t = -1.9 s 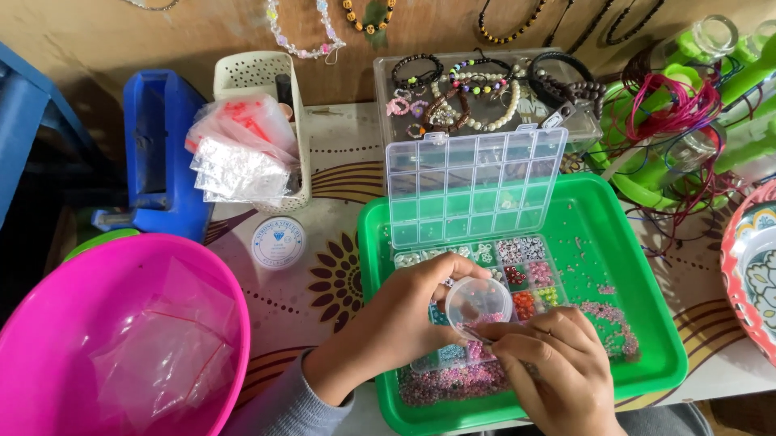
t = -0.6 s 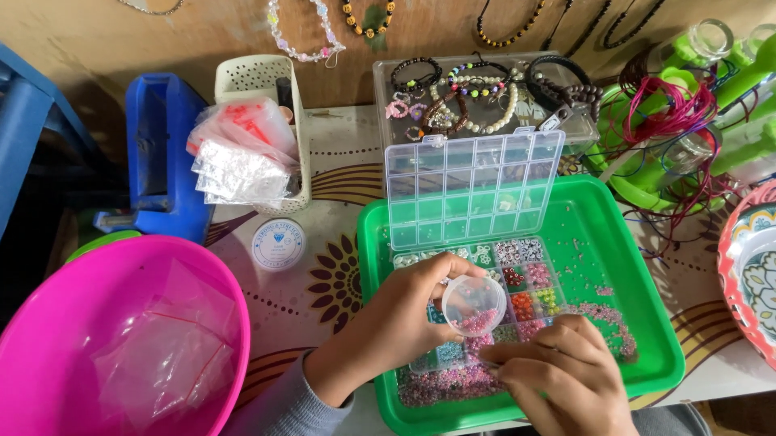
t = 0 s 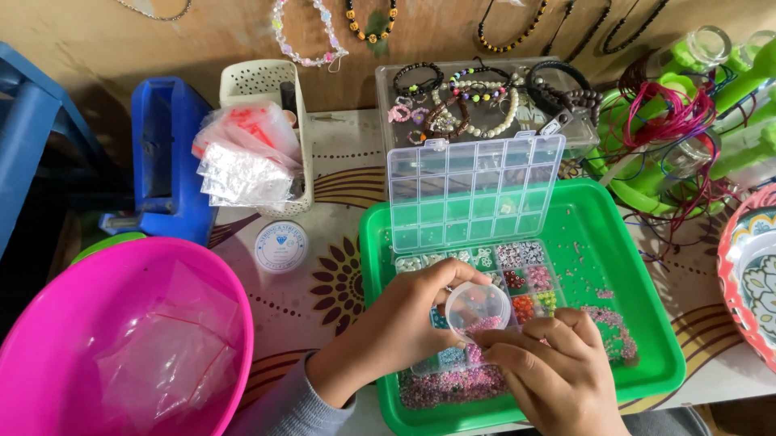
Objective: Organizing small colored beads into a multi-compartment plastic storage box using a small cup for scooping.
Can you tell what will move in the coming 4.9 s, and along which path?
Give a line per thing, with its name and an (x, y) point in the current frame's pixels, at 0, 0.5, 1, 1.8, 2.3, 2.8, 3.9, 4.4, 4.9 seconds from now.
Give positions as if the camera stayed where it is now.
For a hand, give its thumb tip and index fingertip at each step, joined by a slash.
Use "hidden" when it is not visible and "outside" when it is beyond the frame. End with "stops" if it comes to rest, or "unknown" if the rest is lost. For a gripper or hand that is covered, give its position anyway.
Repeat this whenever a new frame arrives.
metal tweezers: (475, 343) (490, 361) (517, 357) (528, 344) (527, 345) (526, 343) (517, 353) (505, 335) (505, 338)
right hand: (495, 350)/(494, 353) (507, 372)/(508, 370) (538, 363)/(541, 369) (544, 346)/(543, 346) (544, 351)/(545, 348) (543, 348)/(542, 348) (539, 352)/(540, 360) (525, 337)/(520, 345) (530, 339)/(523, 349)

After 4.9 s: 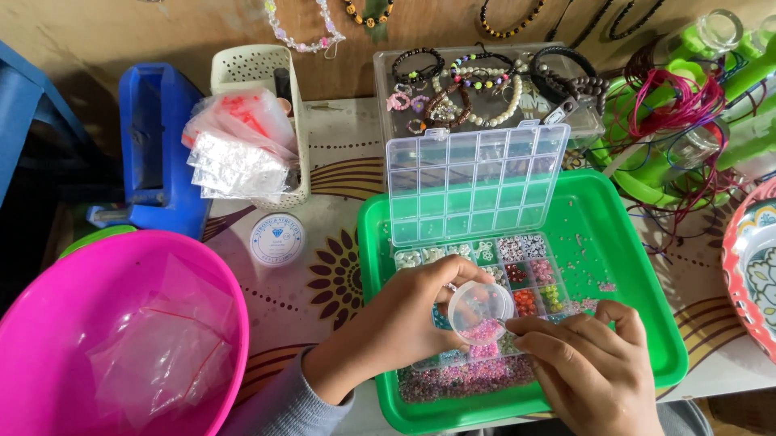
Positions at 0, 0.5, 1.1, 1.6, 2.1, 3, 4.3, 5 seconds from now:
metal tweezers: (507, 333) (508, 335) (481, 367) (506, 343) (504, 341) (504, 340) (508, 340) (497, 373)
right hand: (533, 334)/(526, 345) (532, 337)/(527, 345) (498, 371)/(494, 378) (528, 339)/(531, 354) (524, 336)/(521, 349) (527, 334)/(524, 347) (524, 340)/(525, 355) (505, 389)/(504, 384)

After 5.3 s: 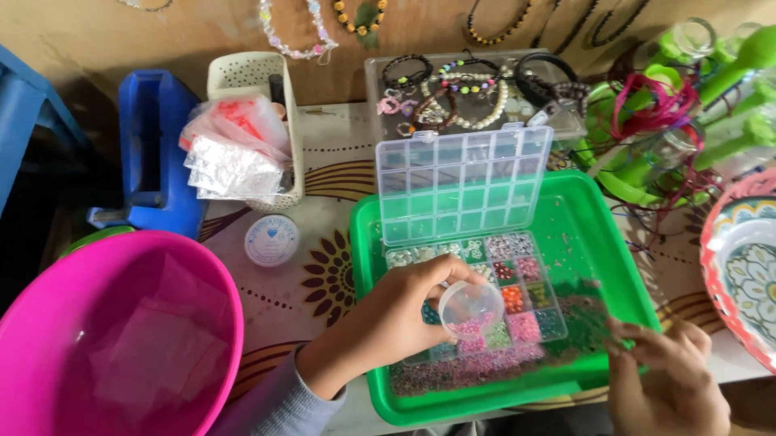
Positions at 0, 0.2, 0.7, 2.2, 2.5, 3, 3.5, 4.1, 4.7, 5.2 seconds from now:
small clear plastic cup: (470, 308) (487, 325) hidden (517, 332) (529, 337) (496, 302) (491, 288) (482, 272) (485, 299) (493, 362)
metal tweezers: (615, 342) (599, 312) (653, 320) (540, 279) hidden hidden hidden hidden hidden (488, 285)
left hand: (455, 336)/(477, 293) (472, 357)/(495, 306) (541, 362)/(576, 370) (507, 379)/(516, 300) (514, 374)/(540, 310) (482, 342)/(493, 273) (486, 334)/(482, 257) (479, 320)/(469, 244) (477, 346)/(481, 268) (472, 403)/(508, 326)
right hand: (622, 332)/(620, 336) (597, 309)/(609, 310) (643, 318)/(680, 323) (547, 295)/(530, 270) (589, 307)/(540, 280) (593, 369)/(564, 363) (503, 378)/(477, 358) (453, 372)/(433, 349) (494, 390)/(472, 384) (508, 371)/(490, 356)

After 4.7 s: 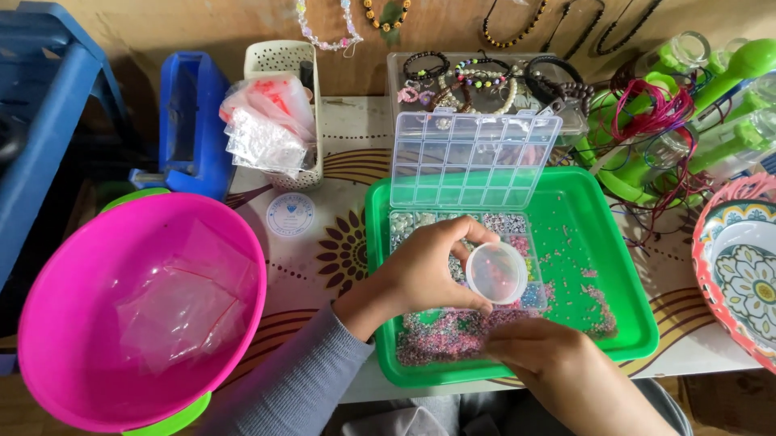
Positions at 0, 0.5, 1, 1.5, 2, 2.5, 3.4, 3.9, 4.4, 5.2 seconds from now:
small clear plastic cup: (496, 272) (501, 330) (503, 330) (502, 265) (496, 254) (492, 254) (494, 280) (489, 263) (487, 265) (492, 310)
left hand: (487, 315)/(493, 245) (480, 364)/(516, 299) (482, 362)/(515, 299) (493, 306)/(496, 233) (488, 294)/(489, 226) (488, 297)/(487, 228) (478, 320)/(494, 253) (478, 305)/(487, 236) (477, 306)/(485, 239) (471, 343)/(500, 279)
right hand: (499, 361)/(478, 355) (514, 340)/(497, 326) (531, 340)/(503, 328) (506, 347)/(498, 328) (449, 334)/(446, 331) (483, 346)/(472, 342) (499, 361)/(467, 356) (432, 353)/(409, 346) (475, 359)/(473, 360) (526, 305)/(506, 290)

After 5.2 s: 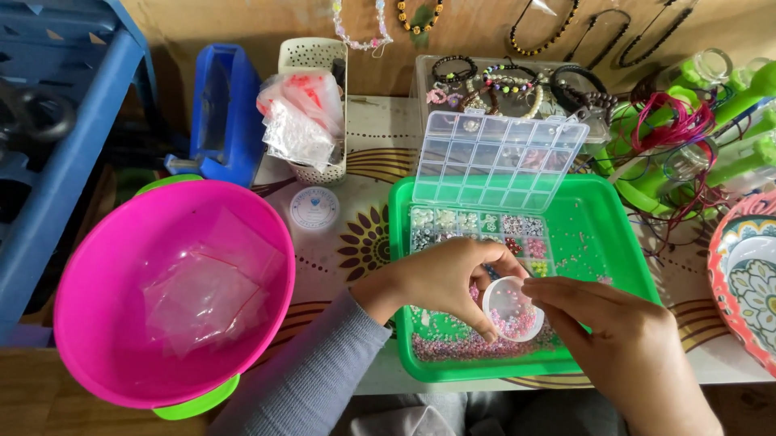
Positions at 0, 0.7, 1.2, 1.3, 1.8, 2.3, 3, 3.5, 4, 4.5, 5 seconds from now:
small clear plastic cup: (513, 309) (513, 267) (511, 264) (512, 265) (512, 261) (507, 259) (525, 279) (499, 220) (506, 226) (499, 234) (503, 237)
metal tweezers: hidden hidden hidden hidden hidden hidden hidden hidden (581, 243) (595, 249) (588, 263)
left hand: (492, 340)/(520, 280) (500, 308)/(514, 240) (496, 302)/(511, 235) (496, 303)/(512, 236) (497, 300)/(509, 234) (502, 298)/(507, 233) (513, 312)/(528, 255) (497, 259)/(492, 194) (502, 261)/(498, 200) (497, 269)/(496, 212) (498, 274)/(499, 216)
right hand: (547, 305)/(529, 290) (471, 361)/(452, 346) (454, 346)/(421, 324) (446, 344)/(417, 324) (437, 355)/(427, 352) (509, 356)/(506, 351) (580, 282)/(571, 287) (515, 263)/(520, 258) (577, 254)/(589, 248) (585, 252)/(597, 247) (590, 272)/(604, 267)

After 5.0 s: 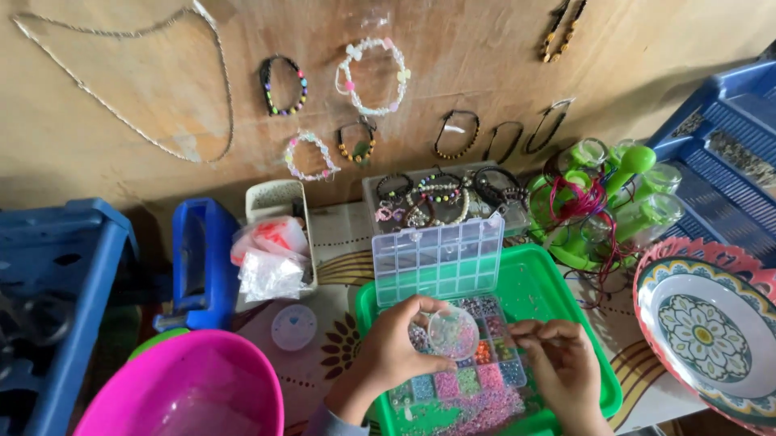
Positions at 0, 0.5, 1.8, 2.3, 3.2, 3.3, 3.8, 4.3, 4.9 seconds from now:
small clear plastic cup: (452, 333) (461, 336) (468, 351) (464, 349) (463, 350) stops
metal tweezers: (529, 337) (517, 359) (488, 351) (488, 351) (485, 347) (496, 359) (485, 337) (481, 334) (488, 344)
left hand: (455, 368)/(446, 314) (459, 370)/(454, 315) (467, 387)/(469, 326) (465, 384)/(461, 322) (464, 382)/(460, 322) (453, 371)/(455, 319) stops
right hand: (533, 344)/(541, 338) (531, 383)/(525, 383) (483, 350)/(501, 352) (497, 352)/(506, 355) (489, 352)/(493, 347) (496, 364)/(504, 360) (492, 343)/(497, 343) (485, 339)/(490, 339) (493, 350)/(496, 348)

